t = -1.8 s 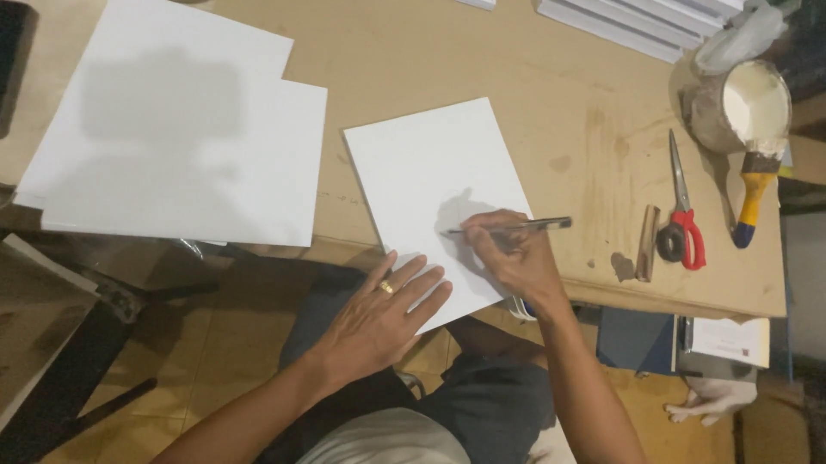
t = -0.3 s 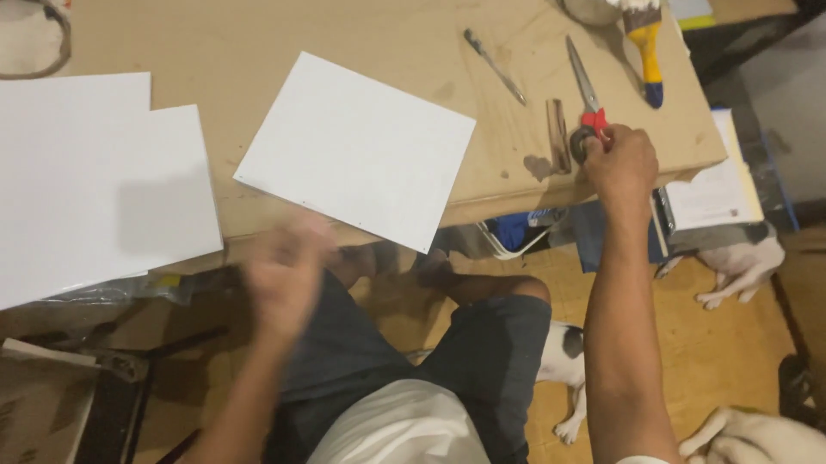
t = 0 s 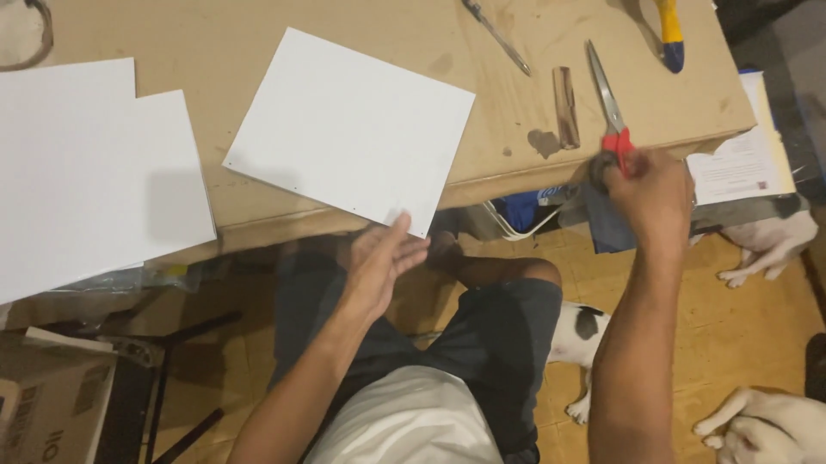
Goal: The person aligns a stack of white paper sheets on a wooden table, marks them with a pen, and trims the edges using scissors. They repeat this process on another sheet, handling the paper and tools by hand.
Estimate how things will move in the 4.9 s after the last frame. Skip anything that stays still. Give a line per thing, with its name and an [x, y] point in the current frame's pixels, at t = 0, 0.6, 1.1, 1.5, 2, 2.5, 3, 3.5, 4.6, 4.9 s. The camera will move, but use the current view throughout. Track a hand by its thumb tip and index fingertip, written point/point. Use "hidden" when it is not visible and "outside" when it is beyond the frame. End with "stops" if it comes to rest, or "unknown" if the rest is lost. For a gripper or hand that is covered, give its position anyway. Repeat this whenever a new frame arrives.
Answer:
red and black handled scissors: [614, 129] [506, 303] [504, 307] [499, 315] [494, 330] [489, 321] [483, 319] [478, 325] [486, 333] [487, 334]
white paper stack with small holes along one edge: [351, 130] [358, 164] [392, 198] [362, 167] [378, 171] [380, 171] [379, 173] [379, 175] [377, 207] [379, 232]
left hand: [406, 219]/[405, 236] [405, 244]/[409, 243] [413, 277]/[412, 266] [312, 255]/[323, 275] [451, 263]/[439, 245] [460, 268]/[444, 247] [458, 269]/[444, 251] [458, 268]/[443, 249] [421, 285]/[380, 263] [420, 312]/[388, 286]
right hand: [613, 172]/[630, 190] [482, 333]/[487, 339] [485, 333]/[485, 337] [480, 345]/[476, 344] [481, 374]/[469, 377] [479, 363]/[462, 378] [466, 362]/[460, 374] [448, 360]/[466, 377] [463, 370]/[464, 380] [455, 362]/[463, 377]

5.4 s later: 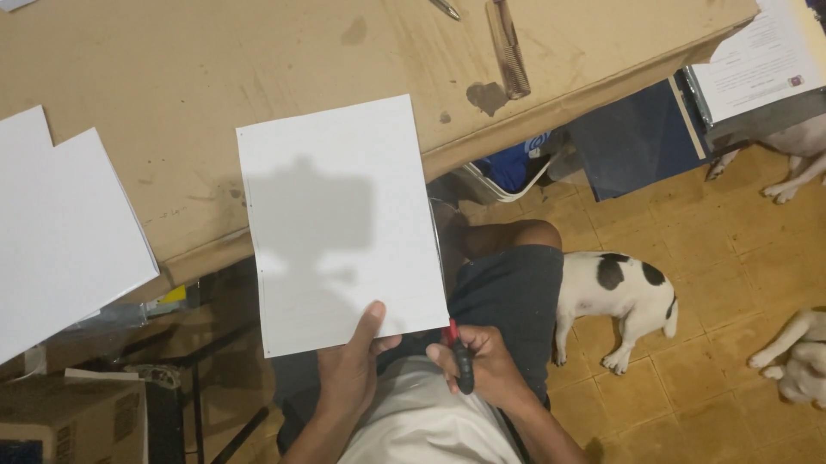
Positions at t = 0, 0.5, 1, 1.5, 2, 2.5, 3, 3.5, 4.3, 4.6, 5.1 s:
red and black handled scissors: [450, 317] [456, 328] [450, 307] [455, 316] [443, 287] [444, 289] [498, 280] [473, 292] [447, 299] stops
white paper stack with small holes along one edge: [341, 224] [343, 240] [347, 270] [348, 271] [347, 293] [347, 300] [282, 167] [286, 164] [316, 173] stops
left hand: [377, 306]/[350, 279] [381, 321]/[355, 294] [380, 348]/[353, 319] [380, 350]/[353, 318] [376, 372]/[355, 353] [371, 385]/[359, 363] [186, 192]/[144, 173] [372, 237]/[385, 228] [421, 241]/[403, 218] [421, 242]/[407, 220] [421, 241]/[410, 223]
right hand: [428, 350]/[456, 370] [437, 366]/[449, 371] [430, 348]/[434, 344] [437, 354]/[445, 372] [419, 326]/[423, 328] [424, 330]/[423, 332] [473, 306]/[484, 325] [449, 323]/[465, 336] [442, 344]/[443, 364] [436, 340]/[439, 360] [430, 339]/[437, 354]

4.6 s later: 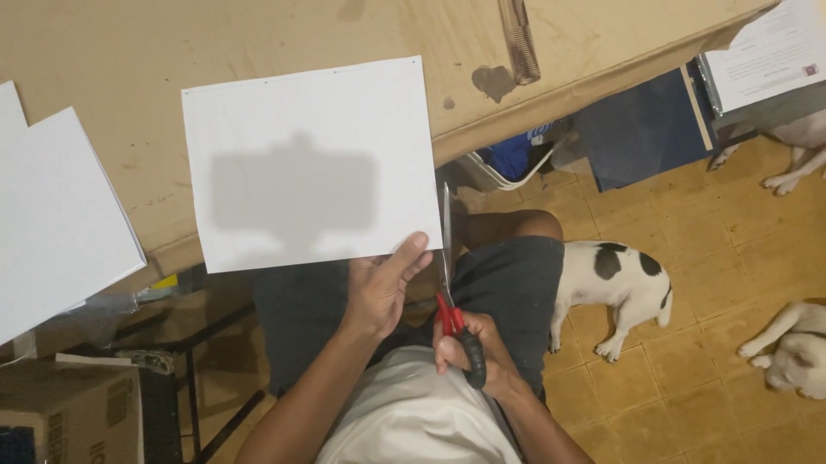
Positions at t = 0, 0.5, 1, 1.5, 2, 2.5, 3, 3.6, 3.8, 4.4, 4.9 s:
red and black handled scissors: [447, 298] [443, 294] [442, 293] [443, 294] [444, 296] [447, 300] [457, 300] [466, 311] [464, 310] [466, 310] [465, 302]
white paper stack with small holes along one edge: [312, 165] [312, 167] [312, 167] [312, 168] [313, 169] [314, 170] [315, 171] [332, 219] [331, 221] [329, 222] [334, 250]
left hand: [422, 239]/[408, 215] [422, 238]/[410, 219] [423, 238]/[408, 217] [422, 239]/[411, 223] [422, 240]/[416, 232] [422, 240]/[415, 232] [368, 235]/[360, 226] [380, 281]/[356, 258] [380, 281]/[356, 257] [378, 282]/[365, 265] [382, 310]/[362, 286]
right hand: [437, 342]/[439, 360] [430, 339]/[437, 353] [429, 340]/[439, 350] [430, 342]/[440, 356] [426, 341]/[443, 353] [425, 342]/[451, 360] [436, 344]/[444, 356] [433, 342]/[443, 353] [430, 343]/[451, 357] [436, 346]/[449, 367] [433, 338]/[433, 338]

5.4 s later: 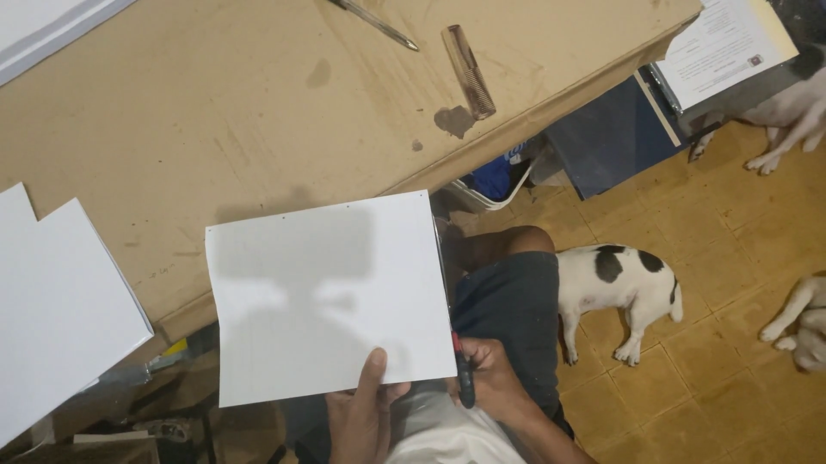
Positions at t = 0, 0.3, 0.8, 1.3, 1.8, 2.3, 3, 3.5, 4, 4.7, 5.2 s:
red and black handled scissors: [454, 329] [457, 337] [447, 311] [452, 320] [527, 235] [521, 11] [501, 11] stops
white paper stack with small holes along one edge: [329, 298] [328, 299] [328, 313] [329, 311] [246, 277] [224, 178] outside stops
plain white paper sheet: [53, 318] [53, 318] [53, 318] [53, 318] [53, 318] [53, 318] [53, 318] [60, 317] [34, 317] [207, 57] [236, 120]
left hand: [381, 350]/[353, 324] [381, 349]/[357, 325] [377, 368]/[358, 343] [375, 370]/[355, 343] [264, 346]/[263, 309] [170, 133]/[159, 103] [207, 291]/[204, 280] [158, 356]/[58, 324] [5, 352]/outside [57, 392]/outside [204, 296]/[155, 278]
right hand: [435, 371]/[444, 378] [441, 379]/[443, 379] [425, 348]/[421, 345] [441, 363]/[448, 365] [497, 269]/[515, 248] [556, 42]/[568, 50] [251, 277]/[229, 269] [316, 224]/[322, 199] [273, 248]/[290, 217] [323, 113]/[350, 91] [317, 117]/[329, 117]

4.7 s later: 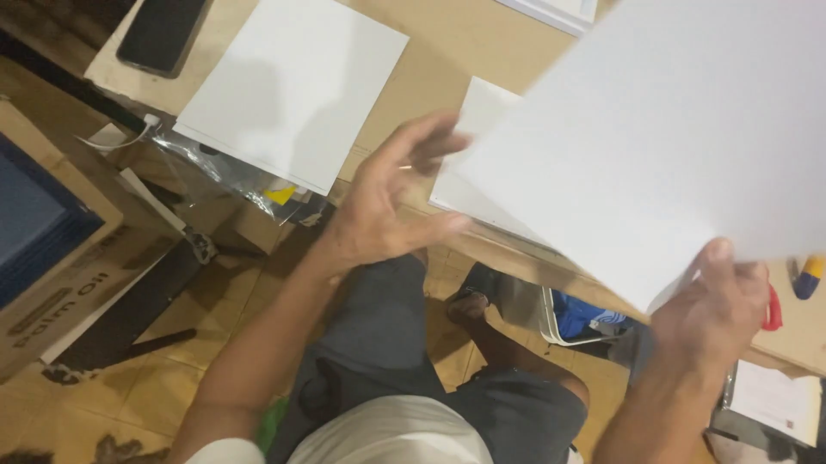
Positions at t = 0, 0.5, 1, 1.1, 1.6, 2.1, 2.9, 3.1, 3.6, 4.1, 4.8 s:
plain white paper sheet: [658, 135] [578, 155] [569, 160] [567, 158] [550, 164] [526, 166] stops
left hand: [461, 223]/[453, 124] [438, 218]/[433, 177] [441, 212]/[441, 185] [440, 212]/[439, 190] [439, 208]/[437, 200] [438, 207]/[434, 198] [435, 207]/[432, 198] [434, 207]/[432, 198] [432, 208]/[429, 198] [565, 266]/[569, 259] [431, 210]/[437, 208]
right hand: [711, 238]/[732, 244] [624, 206]/[633, 214] [614, 205]/[636, 232] [613, 204]/[643, 237] [608, 202]/[612, 197] [596, 210]/[612, 201] [592, 261]/[595, 257] [593, 264]/[594, 260] [596, 268]/[603, 257] [601, 279]/[593, 264] [598, 282]/[594, 261]

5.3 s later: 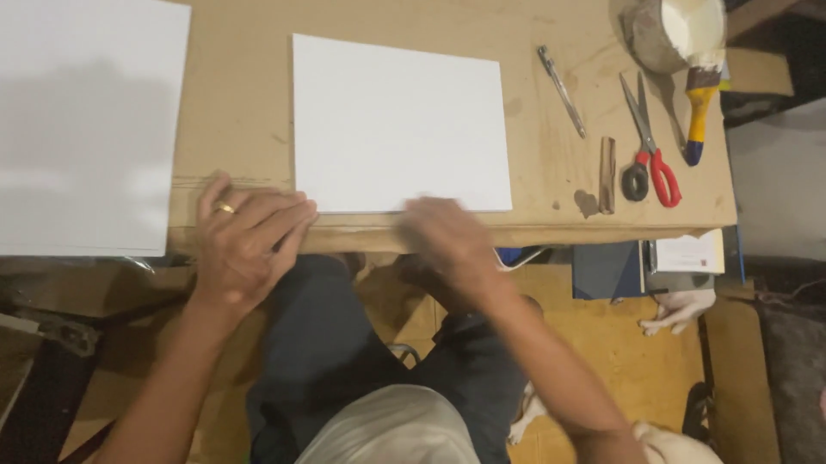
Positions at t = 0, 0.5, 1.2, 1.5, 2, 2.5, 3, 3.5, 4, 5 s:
small brown comb: [607, 175] [607, 175] [567, 202] [318, 216] [525, 210] [451, 207] [502, 220] [502, 247] [468, 264] [346, 228]
left hand: [311, 219]/[311, 212] [314, 223]/[311, 210] [313, 218]/[313, 146] [311, 226]/[314, 136] [301, 225]/[314, 134] [303, 225]/[312, 136] outside outside unknown
right hand: [404, 241]/[394, 222] [567, 213]/[561, 197] [544, 220]/[558, 201] [345, 257]/[331, 201] [509, 242]/[525, 200] [443, 248]/[453, 200] [502, 240]/[513, 210] [504, 264]/[510, 236] [471, 291]/[478, 256] [350, 281]/[345, 234]

